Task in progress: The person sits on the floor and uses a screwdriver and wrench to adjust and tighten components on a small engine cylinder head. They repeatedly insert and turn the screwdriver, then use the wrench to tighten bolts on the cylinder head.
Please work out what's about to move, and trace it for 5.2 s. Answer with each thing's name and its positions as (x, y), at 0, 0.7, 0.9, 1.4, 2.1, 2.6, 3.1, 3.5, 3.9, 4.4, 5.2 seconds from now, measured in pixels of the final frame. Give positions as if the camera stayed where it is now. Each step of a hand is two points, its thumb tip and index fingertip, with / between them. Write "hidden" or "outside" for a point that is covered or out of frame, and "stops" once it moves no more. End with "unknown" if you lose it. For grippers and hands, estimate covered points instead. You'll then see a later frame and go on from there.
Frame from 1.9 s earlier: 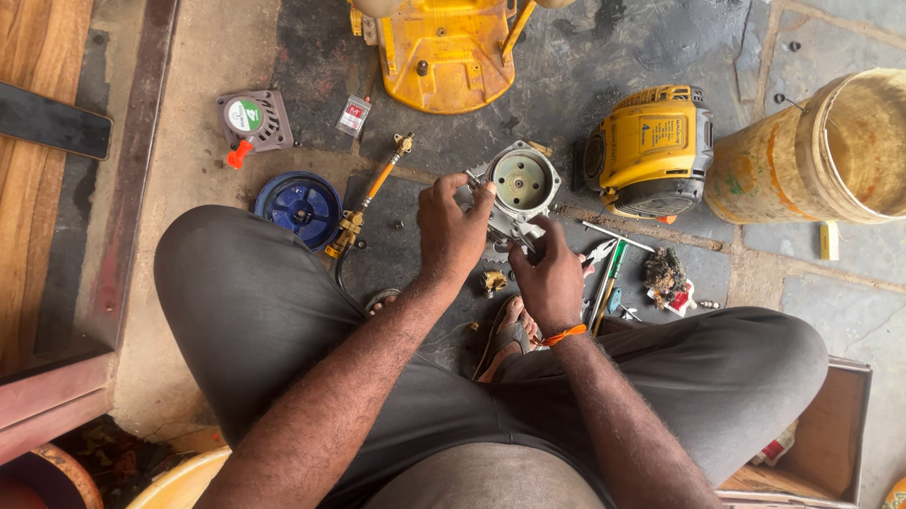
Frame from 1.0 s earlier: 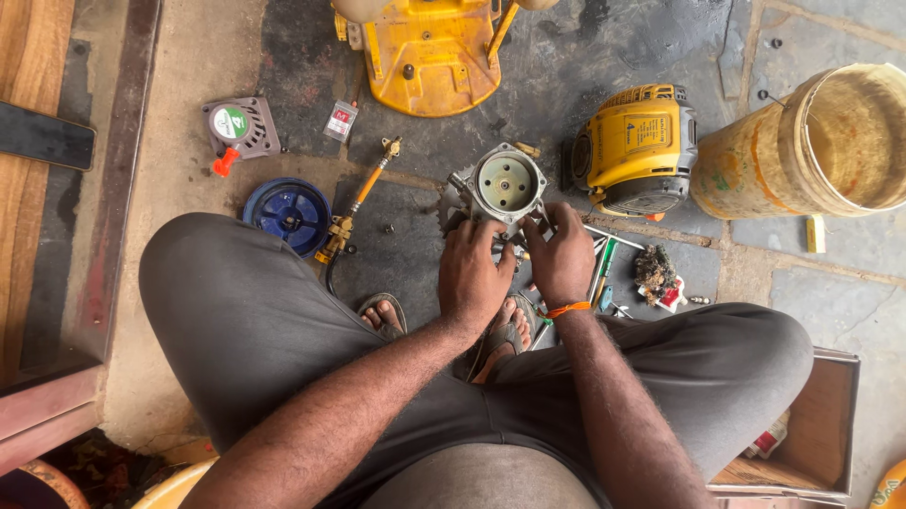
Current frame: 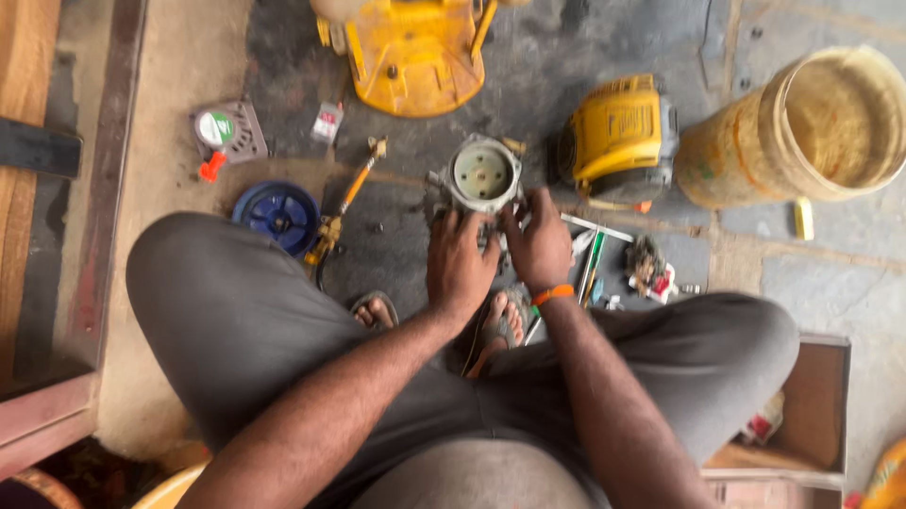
left hand: (493, 239)/(484, 221) (494, 242)/(487, 227) (495, 242)/(488, 226) (489, 246)/(483, 230) (480, 246)/(475, 229) stops
right hand: (504, 211)/(523, 201) (512, 213)/(526, 220) (514, 211)/(525, 218) (518, 214)/(526, 212) (493, 218)/(510, 217) (492, 228)/(510, 214) (500, 213)/(517, 209) stops

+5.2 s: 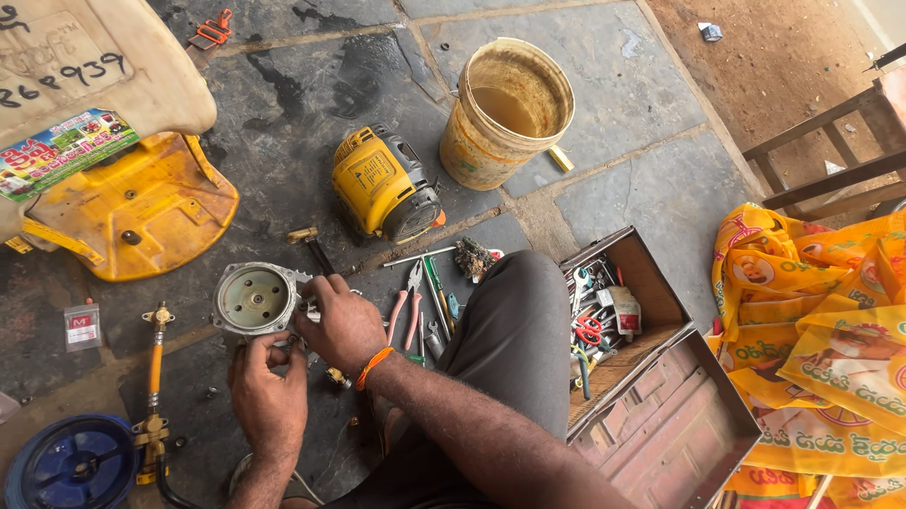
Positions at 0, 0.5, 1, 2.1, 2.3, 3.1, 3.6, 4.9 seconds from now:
silver engine housing with round drum: (258, 301) (261, 297) (270, 296) (269, 292) (267, 296) (267, 296) (267, 296) (279, 297)
steel open-ended wrench: hidden hidden hidden hidden hidden (362, 295) (294, 400) hidden
left hand: (302, 351)/(288, 340) (299, 346)/(288, 334) (301, 346)/(292, 329) (307, 333)/(290, 335) (254, 340)/(265, 338) (280, 332)/(263, 326) (217, 283)/(191, 278) (240, 297)/(221, 288)
right hand: (296, 319)/(309, 296) (298, 313)/(306, 283) (304, 313)/(314, 286) (311, 299)/(317, 286) (308, 304)/(314, 296) (361, 261)/(350, 272) (288, 383)/(269, 393) (281, 350)/(254, 361)

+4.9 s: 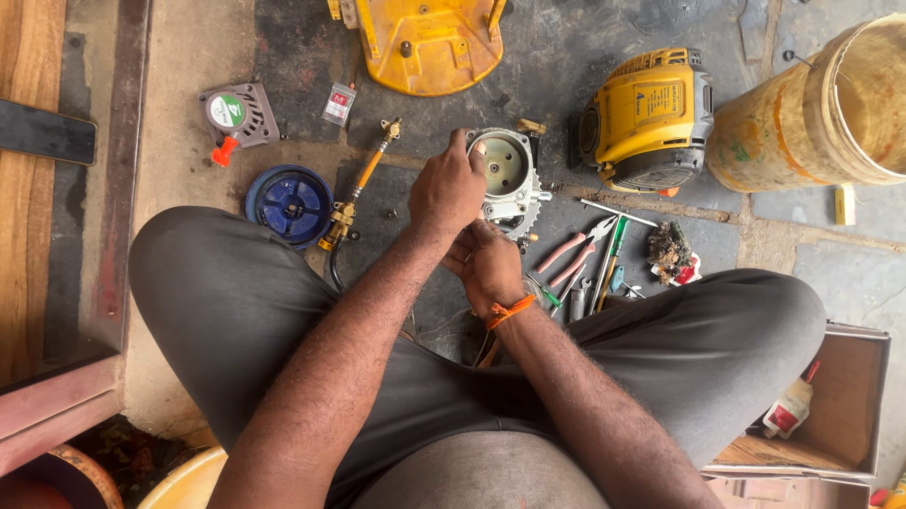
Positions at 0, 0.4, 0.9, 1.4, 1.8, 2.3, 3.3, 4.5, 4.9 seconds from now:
silver engine housing with round drum: (503, 173) (501, 175) (501, 176) (503, 162) (501, 157) (501, 157) (520, 160) stops
steel open-ended wrench: hidden (465, 242) (471, 246) (500, 236) (500, 237) (526, 238) hidden (502, 257) (478, 236)
left hand: (477, 152)/(463, 134) (477, 149)/(459, 140) (477, 153)/(458, 148) (479, 138)/(459, 138) (421, 170)/(416, 178) (423, 211)/(415, 211) (541, 178)/(521, 108) (538, 151)/(522, 98) (528, 154)/(520, 101)
right hand: (479, 219)/(452, 213) (495, 214)/(455, 218) (501, 223)/(463, 236) (521, 208)/(499, 239) (516, 211)/(494, 242) (535, 237)/(509, 253) (493, 223)/(481, 210) (512, 235)/(502, 238) (489, 223)/(478, 224)

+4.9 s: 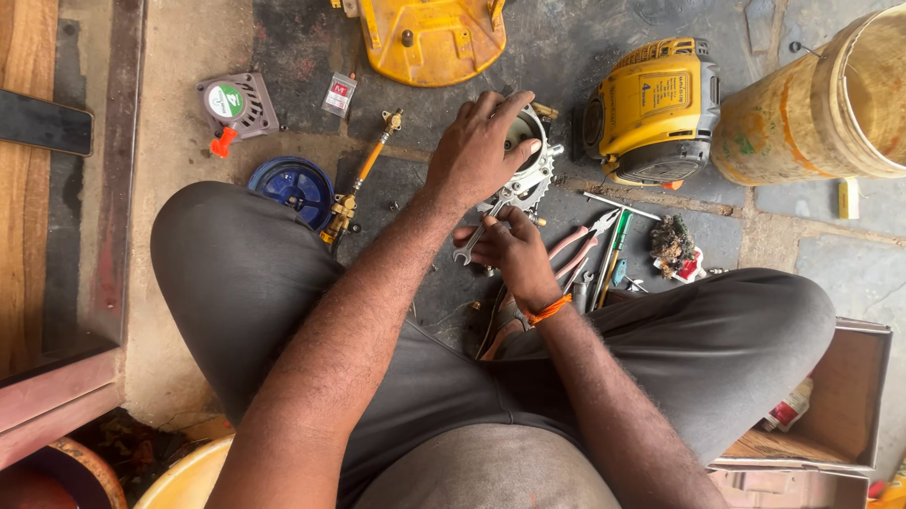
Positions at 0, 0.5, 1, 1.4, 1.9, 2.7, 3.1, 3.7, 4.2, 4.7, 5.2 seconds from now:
steel open-ended wrench: (481, 229) (477, 219) (472, 215) (471, 214) (476, 218) (485, 225) hidden hidden hidden hidden hidden
left hand: (533, 146)/(526, 91) (528, 150)/(524, 94) (521, 150)/(517, 94) (519, 151)/(515, 95) (522, 150)/(515, 95) (526, 147)/(517, 92) (528, 149)/(519, 92) (542, 128)/(513, 85) (441, 120)/(400, 86) (457, 138)/(415, 109) (478, 158)/(435, 126)
right hand: (493, 216)/(482, 217) (492, 208)/(475, 207) (489, 200)/(468, 200) (486, 204)/(465, 207) (496, 197)/(475, 204) (501, 209)/(489, 215) (500, 199)/(477, 193) (518, 199)/(536, 203) (515, 192)/(531, 184) (518, 197)/(537, 186) (514, 194)/(537, 194)

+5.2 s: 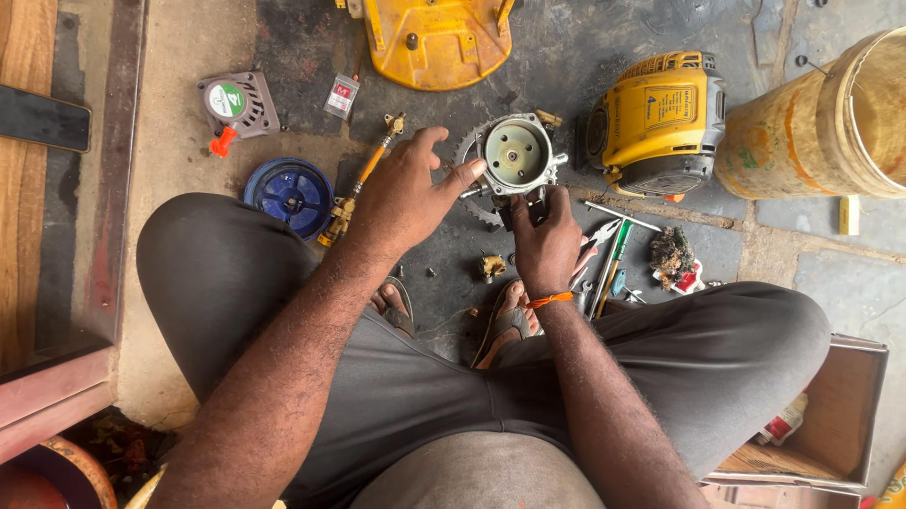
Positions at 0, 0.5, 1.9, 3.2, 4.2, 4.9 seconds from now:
right hand: (515, 202)/(538, 203) (515, 200)/(535, 192) (515, 199)/(539, 189) (516, 202)/(538, 191) (517, 200)/(540, 195) (534, 192)/(538, 187)

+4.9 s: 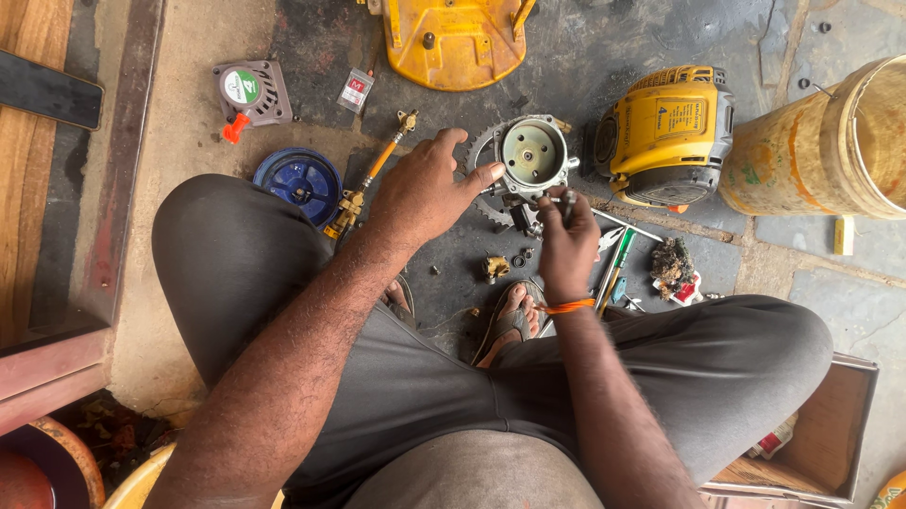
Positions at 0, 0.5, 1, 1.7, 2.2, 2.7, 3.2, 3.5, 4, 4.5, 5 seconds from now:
silver engine housing with round drum: (532, 158) (534, 158) (536, 159) (543, 162) (532, 166) (536, 165) (533, 164) (529, 173) (527, 170) (532, 176) (528, 179)
steel open-ended wrench: hidden hidden hidden (496, 266) (483, 242) hidden hidden hidden hidden hidden hidden
left hand: (500, 172)/(456, 135) (515, 162)/(469, 122) (510, 170)/(467, 131) (558, 191)/(543, 110) (555, 158)/(512, 98) (557, 194)/(523, 106) (555, 196)/(542, 119) (545, 207)/(557, 142) (549, 210)/(545, 145) (560, 207)/(541, 148) (557, 214)/(537, 158)
right hand: (543, 196)/(548, 192) (454, 260)/(461, 257) (469, 247)/(483, 251) (493, 259)/(486, 242) (495, 231)/(480, 221) (489, 202)/(477, 190) (502, 194)/(484, 183) (492, 214)/(477, 198) (500, 213)/(477, 199) (480, 233)/(471, 220) (491, 238)/(479, 230)

